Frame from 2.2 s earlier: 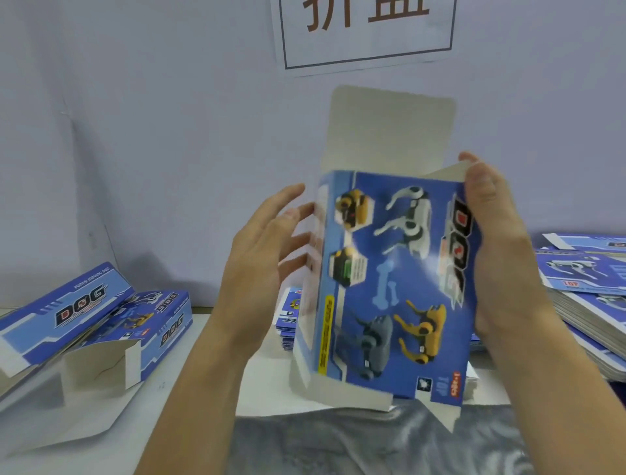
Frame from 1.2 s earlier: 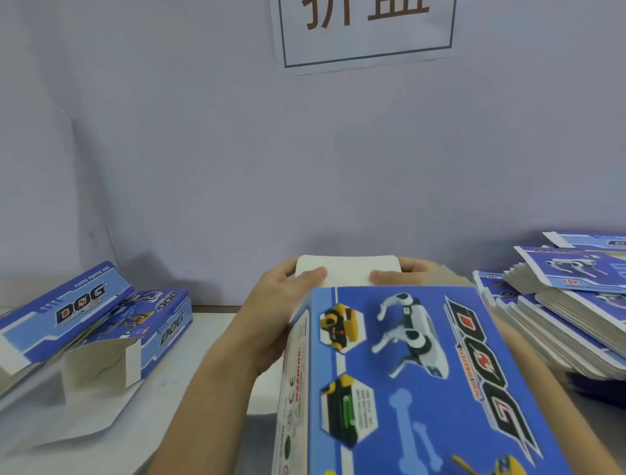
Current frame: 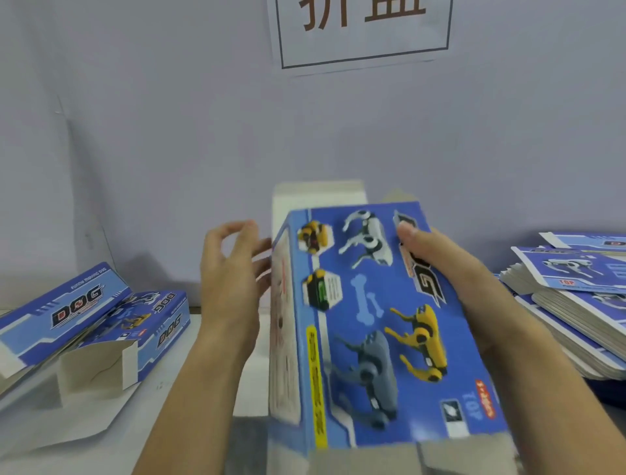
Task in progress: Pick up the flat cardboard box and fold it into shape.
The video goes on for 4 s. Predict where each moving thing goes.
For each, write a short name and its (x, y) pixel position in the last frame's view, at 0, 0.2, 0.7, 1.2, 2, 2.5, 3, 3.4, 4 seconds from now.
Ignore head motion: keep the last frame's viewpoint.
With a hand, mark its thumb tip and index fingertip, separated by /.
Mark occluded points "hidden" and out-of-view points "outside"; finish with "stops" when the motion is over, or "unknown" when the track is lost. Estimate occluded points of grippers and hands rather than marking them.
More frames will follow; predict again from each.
blue robot dog cardboard box: (377, 328) (372, 290) (361, 295) (354, 318) (351, 322) (352, 326) (343, 326) (338, 328) (284, 246)
left hand: (252, 218)/(254, 222) (321, 205)/(310, 171) (348, 233)/(326, 194) (287, 225)/(295, 240) (301, 223)/(309, 222) (308, 235)/(323, 235) (330, 243)/(325, 235) (334, 256)/(331, 242) (208, 210)/(205, 214)
right hand: (393, 246)/(401, 266) (416, 214)/(390, 193) (398, 218)/(385, 197) (384, 222)/(385, 243) (378, 230)/(365, 227) (394, 241)/(378, 241) (387, 230)/(369, 228) (378, 232)/(359, 247) (317, 262)/(321, 321)

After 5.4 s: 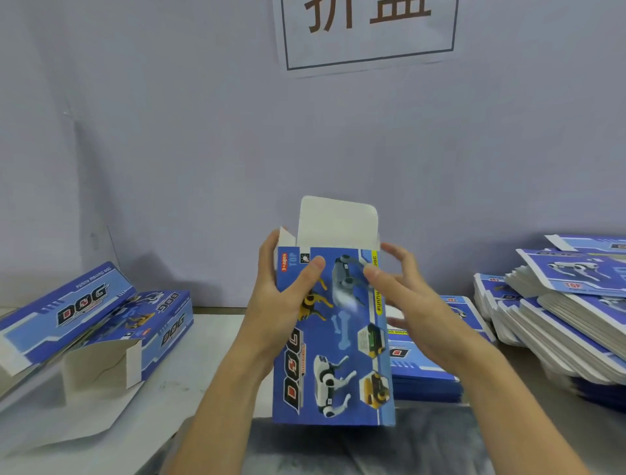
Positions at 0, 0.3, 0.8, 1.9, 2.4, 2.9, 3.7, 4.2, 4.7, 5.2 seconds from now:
blue robot dog cardboard box: (333, 333) (344, 334) (336, 355) (352, 319) (351, 391) (352, 392) (388, 332) hidden hidden hidden
blue robot dog cardboard box: (406, 343) (406, 343) (406, 343) (406, 343) (406, 343) (406, 343) (406, 343) (406, 343) (382, 330) (380, 324)
left hand: (321, 261)/(295, 230) (322, 255)/(305, 234) (292, 261)/(302, 282) (280, 243)/(300, 245) (321, 279)/(324, 272) (324, 292)/(322, 280) (327, 351)/(343, 281) (312, 296)/(313, 291) (341, 333)/(341, 317) (324, 298)/(328, 291)
right hand: (362, 267)/(369, 244) (361, 258)/(364, 231) (363, 257)/(354, 283) (399, 226)/(398, 220) (365, 288)/(354, 286) (365, 289)/(361, 281) (514, 297)/(504, 277) (354, 395)/(355, 333) (374, 372)/(372, 328) (361, 347)/(366, 349)

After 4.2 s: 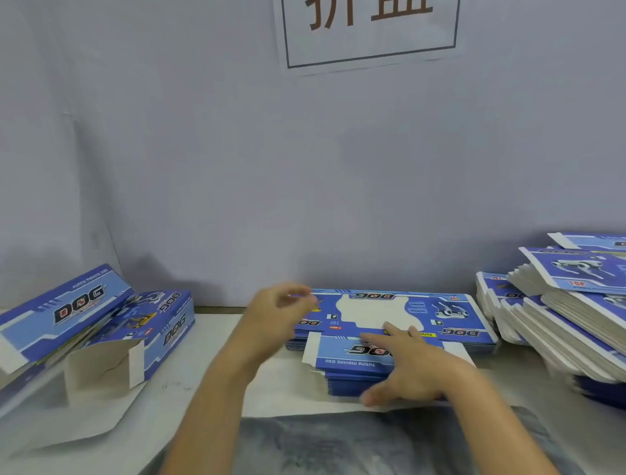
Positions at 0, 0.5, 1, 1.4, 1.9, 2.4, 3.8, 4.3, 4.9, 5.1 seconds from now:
blue robot dog cardboard box: (386, 325) (385, 329) (383, 323) (366, 245) (339, 252) (339, 261) (350, 297) (355, 303) (362, 311) (363, 311)
left hand: (315, 295)/(315, 290) (344, 332)/(344, 316) (326, 297)/(330, 290) (252, 251)/(229, 240) (280, 234)/(275, 228) (341, 257)/(298, 227) (271, 211)/(293, 183) (298, 186)/(311, 206) (298, 227)/(316, 232) (303, 219)/(298, 191)
right hand: (357, 394)/(357, 332) (376, 371)/(375, 327) (363, 346)/(368, 348) (407, 232)/(401, 241) (417, 220)/(406, 208) (374, 237)/(392, 216) (363, 211)/(384, 145) (371, 210)/(372, 175) (395, 207)/(376, 220) (405, 215)/(398, 185)

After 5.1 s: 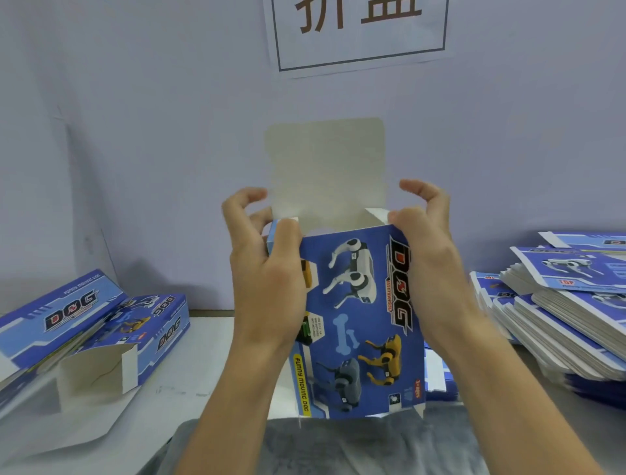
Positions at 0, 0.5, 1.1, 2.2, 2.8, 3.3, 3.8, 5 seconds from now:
blue robot dog cardboard box: (352, 313) (344, 319) (347, 323) (337, 323) (338, 326) (340, 325) (415, 254) (411, 388)
left hand: (291, 222)/(286, 195) (289, 226)/(296, 205) (273, 207)/(279, 189) (268, 231)/(280, 200) (274, 236)/(299, 216) (248, 235)/(291, 228) (280, 227)/(294, 213) (313, 279)/(319, 279)
right hand: (392, 218)/(385, 188) (384, 226)/(364, 208) (380, 222)/(363, 210) (376, 219)/(345, 209) (374, 235)/(361, 218) (399, 230)/(360, 224) (503, 179)/(470, 175) unknown

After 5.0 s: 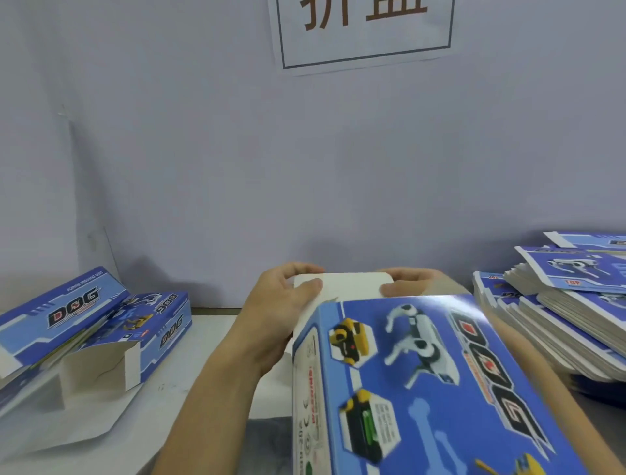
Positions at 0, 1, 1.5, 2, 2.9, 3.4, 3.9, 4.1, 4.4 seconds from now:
blue robot dog cardboard box: (416, 387) (409, 387) (411, 387) (383, 361) (339, 304) (342, 313) (343, 313) (338, 312) (338, 312)
left hand: (317, 277)/(322, 277) (323, 268)/(325, 261) (323, 268)/(328, 259) (364, 259)/(354, 251) (333, 229)/(299, 221) (290, 229)/(278, 189) (290, 215)/(295, 225) (301, 219)/(301, 215) (296, 213)/(297, 224)

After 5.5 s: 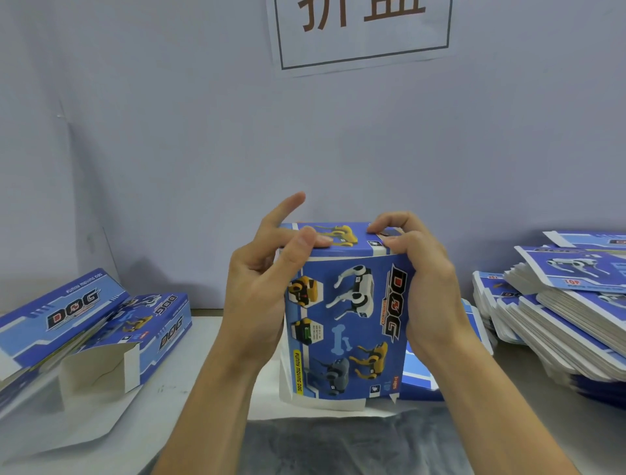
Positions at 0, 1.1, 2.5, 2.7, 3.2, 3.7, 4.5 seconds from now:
blue robot dog cardboard box: (344, 313) (327, 312) (319, 335) (341, 349) (340, 367) (337, 362) (387, 353)
left hand: (306, 227)/(327, 239) (308, 234)/(298, 217) (288, 249)/(293, 233) (320, 255)/(319, 245) (303, 271)/(314, 292) (287, 254)/(307, 263) (288, 239)/(313, 254)
right hand: (387, 246)/(373, 242) (372, 223)/(363, 203) (350, 296)/(359, 240) (356, 256)/(367, 234) (364, 266)/(339, 272) (378, 256)/(355, 270) unknown

